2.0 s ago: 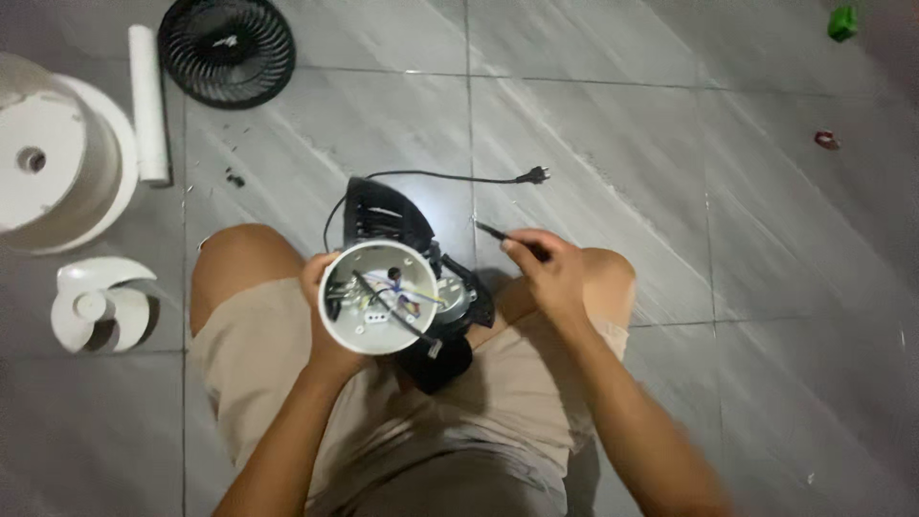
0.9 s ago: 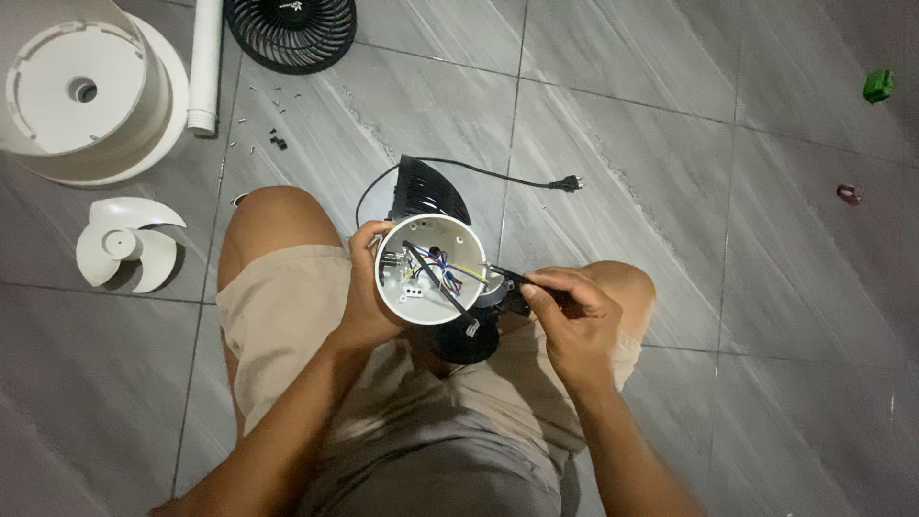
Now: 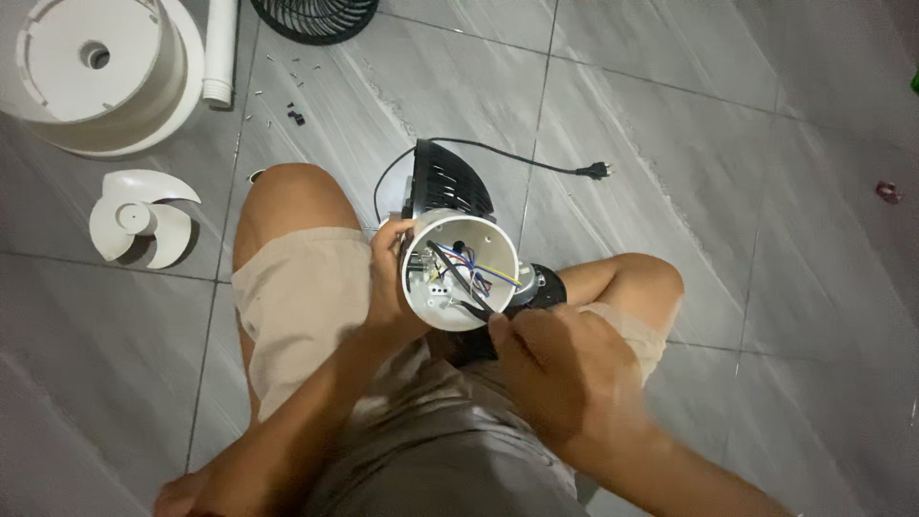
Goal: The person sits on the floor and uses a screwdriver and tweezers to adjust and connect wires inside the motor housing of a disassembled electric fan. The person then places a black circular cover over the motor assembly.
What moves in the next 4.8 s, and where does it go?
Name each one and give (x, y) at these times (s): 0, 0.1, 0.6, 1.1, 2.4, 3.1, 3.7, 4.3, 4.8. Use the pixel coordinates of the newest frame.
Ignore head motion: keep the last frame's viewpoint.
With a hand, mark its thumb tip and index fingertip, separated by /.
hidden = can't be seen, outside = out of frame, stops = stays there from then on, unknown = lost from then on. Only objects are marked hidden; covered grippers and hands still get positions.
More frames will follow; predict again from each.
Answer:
fan body with white motor housing: (459, 273) (462, 274) (470, 278) (472, 285) (466, 284) (469, 285) (471, 275) stops
black tweezers: (475, 310) (469, 313) (465, 301) (475, 304) (475, 302) (480, 303) (469, 297) (458, 302) (473, 305)
left hand: (462, 288)/(407, 223) (460, 280)/(410, 223) (467, 282)/(416, 235) (473, 310)/(420, 247) (473, 306)/(420, 245) (472, 298)/(424, 243) (473, 297)/(418, 238) (478, 299)/(423, 237) (469, 288)/(415, 234)
right hand: (499, 332)/(517, 338) (494, 350)/(487, 331) (501, 345)/(495, 329) (503, 337)/(492, 314) (501, 342)/(489, 315) (512, 347)/(503, 321) (499, 349)/(500, 334) (498, 359)/(496, 341) (514, 327)/(495, 301)

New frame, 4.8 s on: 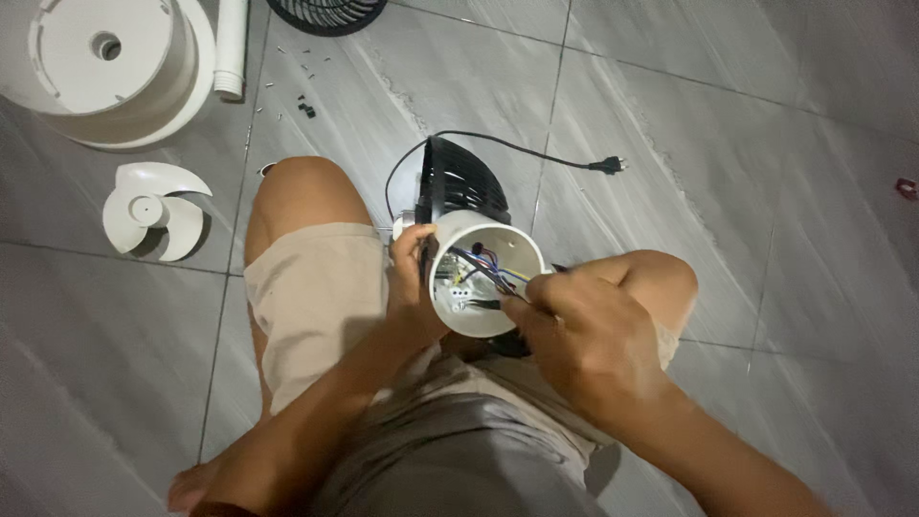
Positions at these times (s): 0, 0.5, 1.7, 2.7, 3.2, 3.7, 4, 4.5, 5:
fan body with white motor housing: (484, 273) (475, 268) (481, 250) (478, 262) (473, 265) (470, 264) (465, 263) stops
black tweezers: (485, 303) (531, 293) (529, 281) (500, 293) (473, 299) (466, 288) stops
left hand: (478, 284)/(424, 229) (461, 265)/(411, 227) (471, 306)/(471, 261) (484, 296)/(444, 269) (474, 292)/(441, 274) (484, 296)/(444, 282) stops
right hand: (526, 326)/(508, 300) (556, 308)/(556, 291) (534, 290)/(534, 272) (527, 304)/(523, 286) (510, 336)/(493, 308) (493, 315)/(485, 296) (487, 309)/(483, 294) (481, 311)/(477, 294) (478, 335)/(486, 302)

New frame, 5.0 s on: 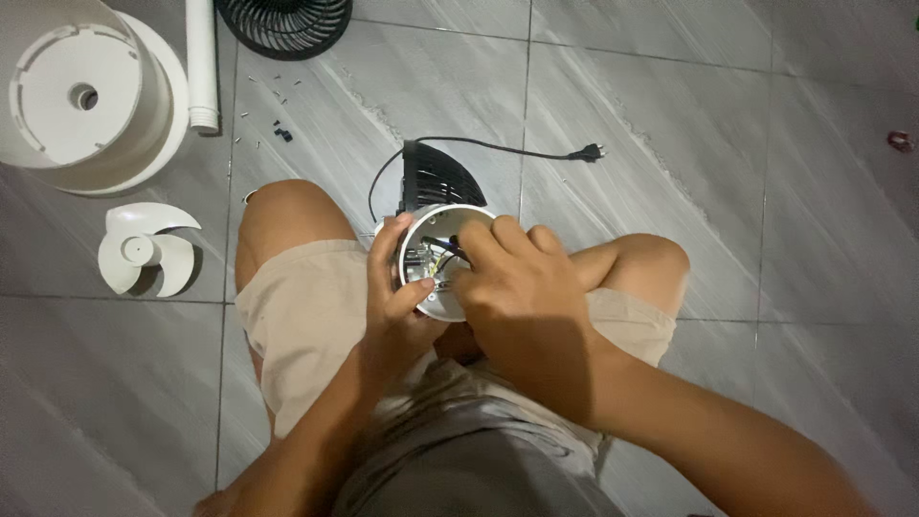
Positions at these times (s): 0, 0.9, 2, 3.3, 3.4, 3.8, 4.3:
fan body with white motor housing: (442, 258) (455, 261) (416, 254) (448, 261) stops
black tweezers: (444, 284) (528, 268) (523, 207) (525, 218) stops
black-handled screwdriver: hidden hidden (507, 250) (511, 304) (483, 321) (456, 315) (461, 312)
left hand: (471, 289)/(425, 279) (472, 293)/(422, 275) (452, 280)/(394, 270) (463, 297)/(412, 274) (463, 298)/(407, 274) (460, 302)/(408, 274) (461, 299)/(424, 278)
right hand: (464, 328)/(468, 294) (538, 280)/(533, 260) (526, 219)/(530, 217) (528, 339)/(524, 308) (515, 360)/(492, 325) (483, 354)/(451, 318) (472, 342)/(450, 318)

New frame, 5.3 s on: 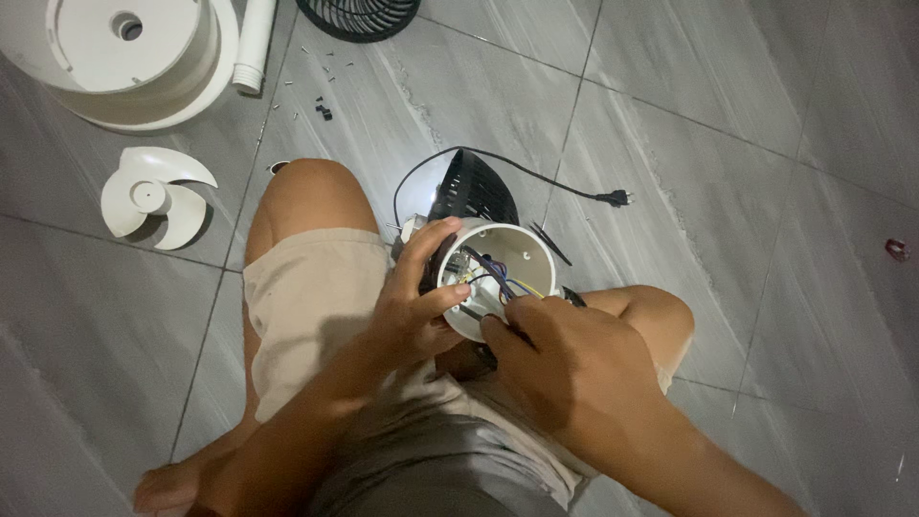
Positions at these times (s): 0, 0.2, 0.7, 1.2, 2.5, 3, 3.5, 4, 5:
fan body with white motor housing: (491, 274) (491, 274) (490, 272) (492, 275) (482, 283) (489, 285) (488, 286) (492, 288) (506, 291)
black-handled screwdriver: (505, 327) (505, 328) (480, 321) (482, 319) (482, 339) (484, 337) (480, 342) (489, 350) (493, 352)
left hand: (488, 324)/(467, 288) (487, 323)/(466, 287) (490, 319)/(462, 284) (490, 318)/(467, 284) (481, 325)/(448, 286) (480, 325)/(464, 296) (483, 333)/(459, 294) (485, 328)/(465, 297) (485, 324)/(480, 309)
right hand: (504, 363)/(489, 324) (509, 365)/(492, 332) (503, 366)/(508, 343) (495, 361)/(510, 341) (466, 358)/(512, 354) (474, 360)/(517, 356) (493, 411)/(497, 343) (477, 390)/(506, 347) (476, 373)/(517, 362)

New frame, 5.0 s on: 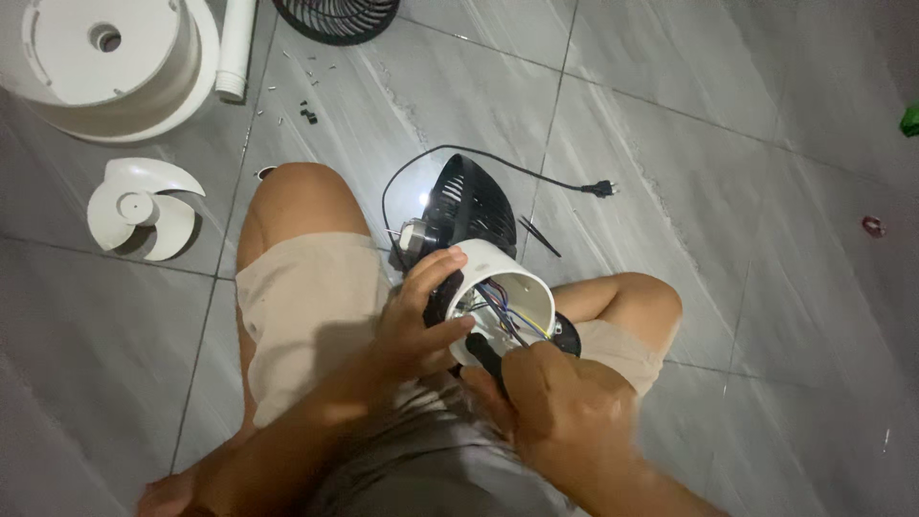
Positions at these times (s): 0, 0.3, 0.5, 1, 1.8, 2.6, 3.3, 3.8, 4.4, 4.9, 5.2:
fan body with white motor housing: (497, 294) (494, 294) (487, 292) (488, 294) (495, 297) (495, 297) (499, 298) (486, 292) (477, 287) stops
black-handled screwdriver: (487, 356) (486, 347) (502, 344) (484, 340) (507, 347) (511, 343) (510, 344) (698, 424) (600, 232) (564, 224) (562, 230)
left hand: (477, 328)/(472, 315) (481, 331)/(467, 312) (483, 334)/(456, 307) (473, 322)/(472, 307) (491, 340)/(471, 310) (488, 344)/(467, 314) (491, 338)/(474, 315) (498, 328)/(458, 287) (488, 315)/(449, 282) stops
right hand: (471, 379)/(511, 365) (504, 406)/(500, 365) (485, 375)/(510, 353) (488, 408)/(485, 362) (490, 401)/(507, 365) (515, 418)/(505, 367) (513, 406)/(505, 356) (755, 446)/(740, 419) (578, 250)/(578, 233) (556, 235)/(556, 224) (569, 217)/(575, 214)

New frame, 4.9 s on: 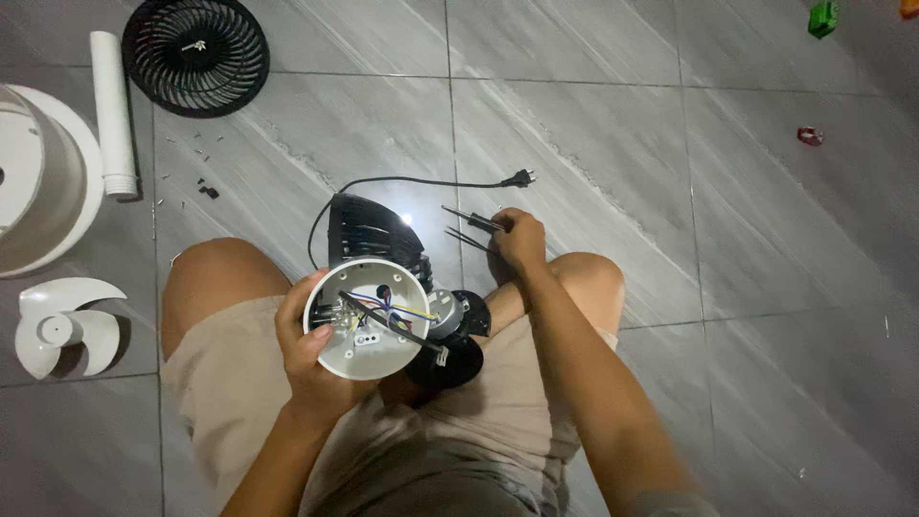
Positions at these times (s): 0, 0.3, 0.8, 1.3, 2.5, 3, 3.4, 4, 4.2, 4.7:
fan body with white motor housing: (369, 317) (370, 317) (369, 317) (370, 319) (361, 300) stops
black tweezers: (470, 240) (470, 240) (451, 238) (509, 203) (452, 290) (435, 290) (436, 324) (405, 342) (409, 335) (414, 346)
left hand: (404, 344)/(328, 323) (405, 344)/(327, 325) (403, 341)/(329, 324) (402, 333)/(334, 323) (405, 302)/(384, 277) (388, 307)/(371, 284) (388, 302)/(372, 293) stops
right hand: (498, 231)/(496, 221) (504, 211)/(510, 206) (461, 242)/(465, 242) (499, 206)/(505, 204) (416, 280)/(420, 270) (398, 286)/(402, 275) (446, 315)/(440, 283) (444, 327)/(437, 303) (445, 329)/(438, 300) (437, 334)/(433, 305)

